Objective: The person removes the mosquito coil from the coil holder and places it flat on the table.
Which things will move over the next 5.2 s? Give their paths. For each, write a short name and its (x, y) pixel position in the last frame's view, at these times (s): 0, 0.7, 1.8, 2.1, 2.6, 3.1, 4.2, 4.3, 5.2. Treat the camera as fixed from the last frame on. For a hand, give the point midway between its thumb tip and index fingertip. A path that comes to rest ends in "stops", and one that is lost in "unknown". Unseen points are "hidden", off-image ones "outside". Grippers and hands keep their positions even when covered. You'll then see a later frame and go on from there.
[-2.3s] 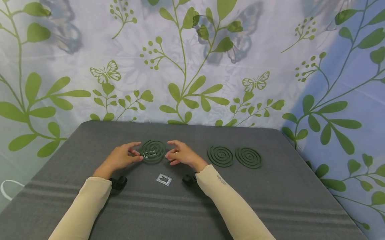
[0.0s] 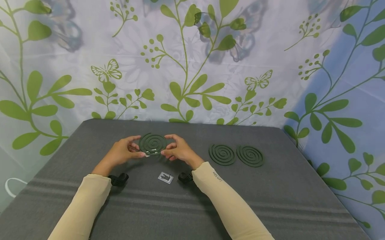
dark green spiral mosquito coil: (153, 143) (154, 139) (164, 143) (168, 143) (175, 146) (183, 152) (201, 162) (203, 162) (216, 166)
left hand: (145, 146) (146, 140) (156, 142) (159, 142) (167, 145) (175, 151) (194, 160) (195, 161) (209, 164)
right hand: (165, 144) (166, 140) (177, 143) (182, 144) (189, 146) (198, 153) (216, 160) (218, 161) (230, 165)

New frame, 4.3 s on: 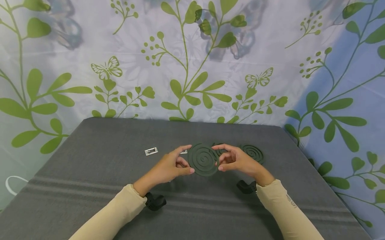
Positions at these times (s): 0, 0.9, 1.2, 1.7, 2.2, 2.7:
dark green spiral mosquito coil: (203, 160) (216, 164) (219, 166) (222, 170) (224, 175) (225, 177)
left hand: (195, 159) (209, 162) (212, 164) (214, 167) (216, 172) (216, 175)
right hand: (218, 158) (230, 163) (233, 164) (235, 168) (236, 171) (237, 173)

